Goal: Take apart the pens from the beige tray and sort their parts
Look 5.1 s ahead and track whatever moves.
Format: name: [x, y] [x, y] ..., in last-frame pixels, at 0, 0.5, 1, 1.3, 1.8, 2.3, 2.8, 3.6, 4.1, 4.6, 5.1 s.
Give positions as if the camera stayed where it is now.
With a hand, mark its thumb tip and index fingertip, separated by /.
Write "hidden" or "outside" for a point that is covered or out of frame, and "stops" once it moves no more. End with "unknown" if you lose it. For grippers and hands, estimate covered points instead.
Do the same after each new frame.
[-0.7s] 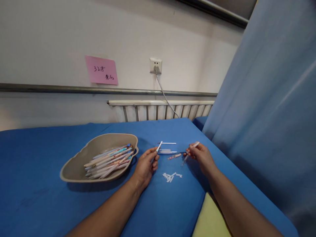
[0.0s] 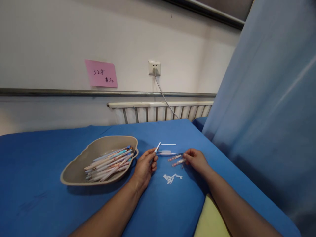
light blue pen: [157, 149] [158, 149] [159, 149] [159, 150] [160, 150] [163, 151] [169, 155] [178, 160] [175, 161] [163, 157] [165, 156]
pale blue patterned pen barrel: hidden hidden hidden hidden [190, 164] [189, 160] [191, 150] [187, 153] [183, 157] [173, 162] [173, 160]
pink patterned pen barrel: [175, 158] [175, 158] [173, 164] [173, 164] [178, 161] [178, 161] [178, 161] hidden hidden hidden hidden
left hand: [157, 154]/[157, 150] [158, 154]/[157, 150] [159, 154]/[159, 151] [160, 155]/[159, 151] [161, 155]/[161, 150] [163, 156]/[164, 152] [168, 159]/[169, 155] [175, 165]/[176, 163] [175, 165]/[172, 163] [167, 156]/[165, 157] [170, 154]/[169, 156]
right hand: [183, 154]/[184, 157] [183, 157]/[182, 160] [176, 164]/[175, 161] [177, 168]/[176, 163] [192, 153]/[192, 153] [190, 162]/[192, 164] [188, 145]/[191, 150] [185, 148]/[185, 153] [181, 156]/[182, 157] [175, 164]/[177, 163] [174, 163]/[176, 165]

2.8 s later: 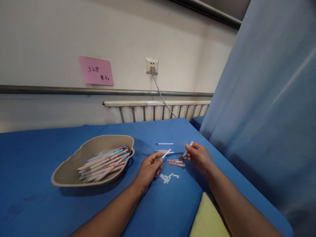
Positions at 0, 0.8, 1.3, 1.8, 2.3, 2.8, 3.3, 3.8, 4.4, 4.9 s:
light blue pen: [165, 155] [174, 159] [171, 161] [160, 157] stops
pale blue patterned pen barrel: [188, 150] [184, 153] [180, 156] [169, 161] [169, 160] [169, 162] stops
left hand: [165, 159]/[166, 155] [171, 165]/[173, 163] [171, 165]/[169, 163] [163, 155]/[162, 157] [166, 154]/[166, 156] [167, 156]/[166, 156] [167, 156]/[165, 157] [168, 156]/[165, 158] [169, 158]/[166, 158] [170, 159]/[167, 159]
right hand: [185, 145]/[188, 150] [182, 148]/[182, 152] [177, 156]/[179, 156] [171, 164]/[174, 163] [170, 163]/[173, 165] [172, 163]/[174, 166] stops

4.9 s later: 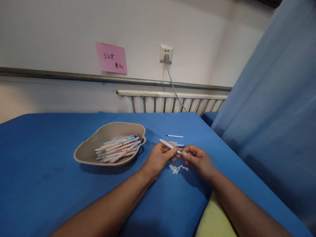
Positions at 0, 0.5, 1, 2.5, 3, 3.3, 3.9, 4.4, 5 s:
left hand: [181, 149]/[178, 149] [180, 149]/[177, 147] [179, 149]/[177, 147] [176, 147]/[173, 146] [169, 143]/[168, 143] [170, 143]/[168, 142] [169, 142]/[167, 142] [172, 145]/[170, 146] [173, 149]/[174, 145]
right hand: [182, 153]/[185, 158] [183, 151]/[185, 159] [183, 150]/[185, 157] [191, 140]/[179, 154] [180, 151]/[184, 152] [184, 147]/[185, 156] [185, 146]/[182, 161] [179, 153]/[183, 159] [186, 147]/[188, 153]

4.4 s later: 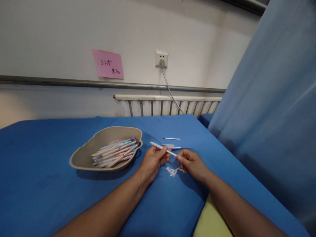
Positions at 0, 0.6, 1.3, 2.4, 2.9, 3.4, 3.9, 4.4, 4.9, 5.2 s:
light blue pen: [166, 150] [169, 151] [183, 152] [183, 153] [179, 154] [184, 154] [184, 156] [183, 156] [182, 159] [181, 161]
pale blue patterned pen barrel: [173, 154] [177, 153] [189, 146] [187, 147] [185, 145] [188, 148] [189, 149] [188, 151] [186, 156] [185, 158]
left hand: [169, 148]/[167, 149] [170, 152]/[171, 148] [180, 159]/[178, 162] [182, 163]/[179, 167] [181, 160]/[179, 162] [181, 163]/[180, 165] [182, 166]/[182, 164] stops
right hand: [176, 156]/[179, 161] [182, 149]/[184, 155] [180, 149]/[180, 156] [176, 154]/[180, 158] [187, 145]/[179, 147] [181, 152]/[184, 155] [180, 155]/[184, 160] [178, 158]/[182, 161] [189, 149]/[187, 147] [186, 149]/[188, 154]

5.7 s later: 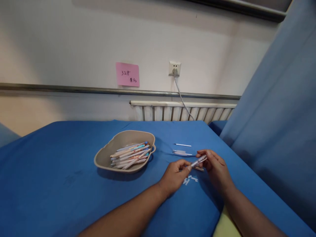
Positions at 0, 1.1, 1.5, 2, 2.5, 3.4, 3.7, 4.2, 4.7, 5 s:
light blue pen: [196, 163] [147, 141] [138, 150] hidden hidden hidden hidden hidden hidden hidden
pale blue patterned pen barrel: [201, 160] [152, 138] hidden hidden hidden hidden hidden hidden hidden hidden
translucent pink pen grip section: hidden [181, 155] [181, 155] [181, 155] [181, 155] [181, 156] [181, 156] [180, 156] [174, 147] [174, 147]
white pen refill: hidden [188, 156] [188, 156] [188, 156] [188, 156] [185, 152] [185, 152] [185, 154] [183, 160] [184, 160]
left hand: [192, 167]/[193, 169] [145, 145]/[144, 148] [138, 156]/[133, 160] [139, 156]/[136, 157] unknown
right hand: [208, 152]/[199, 153] [205, 151]/[196, 156] [202, 153]/[194, 159] [202, 154]/[193, 159] [201, 153]/[201, 156] [193, 169]/[195, 169] [193, 169]/[195, 170] [192, 154]/[189, 148] [191, 161]/[191, 161] [192, 161]/[192, 163]

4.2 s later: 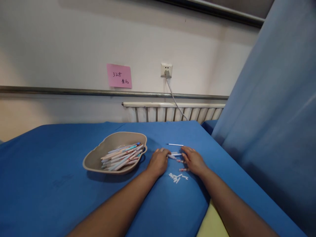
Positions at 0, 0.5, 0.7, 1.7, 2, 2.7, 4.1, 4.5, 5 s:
pink patterned pen barrel: [185, 166] [185, 166] [185, 166] [185, 166] [185, 166] [185, 166] [191, 154] [190, 155] [189, 157]
translucent pink pen grip section: [172, 157] [166, 148] [165, 148] [167, 151] [168, 151] [172, 154] [172, 153] [172, 157] [172, 158]
white pen refill: [177, 155] [175, 161] [175, 160] [182, 148] [182, 150] [182, 152] [178, 150] [179, 154] [180, 157]
left hand: [167, 157]/[172, 155] [163, 152]/[165, 151] [167, 149]/[168, 150] [170, 153]/[170, 151] [170, 153]/[171, 151] [173, 158]/[176, 154] [175, 157]/[174, 156] [175, 160]/[176, 161] [174, 161]/[177, 162]
right hand: [184, 154]/[181, 149] [183, 161]/[183, 161] [184, 161]/[184, 163] [190, 149]/[188, 153] [191, 148]/[189, 153] [189, 149]/[186, 151] [189, 155]/[186, 156] [189, 155]/[186, 156] [189, 156]/[188, 158]

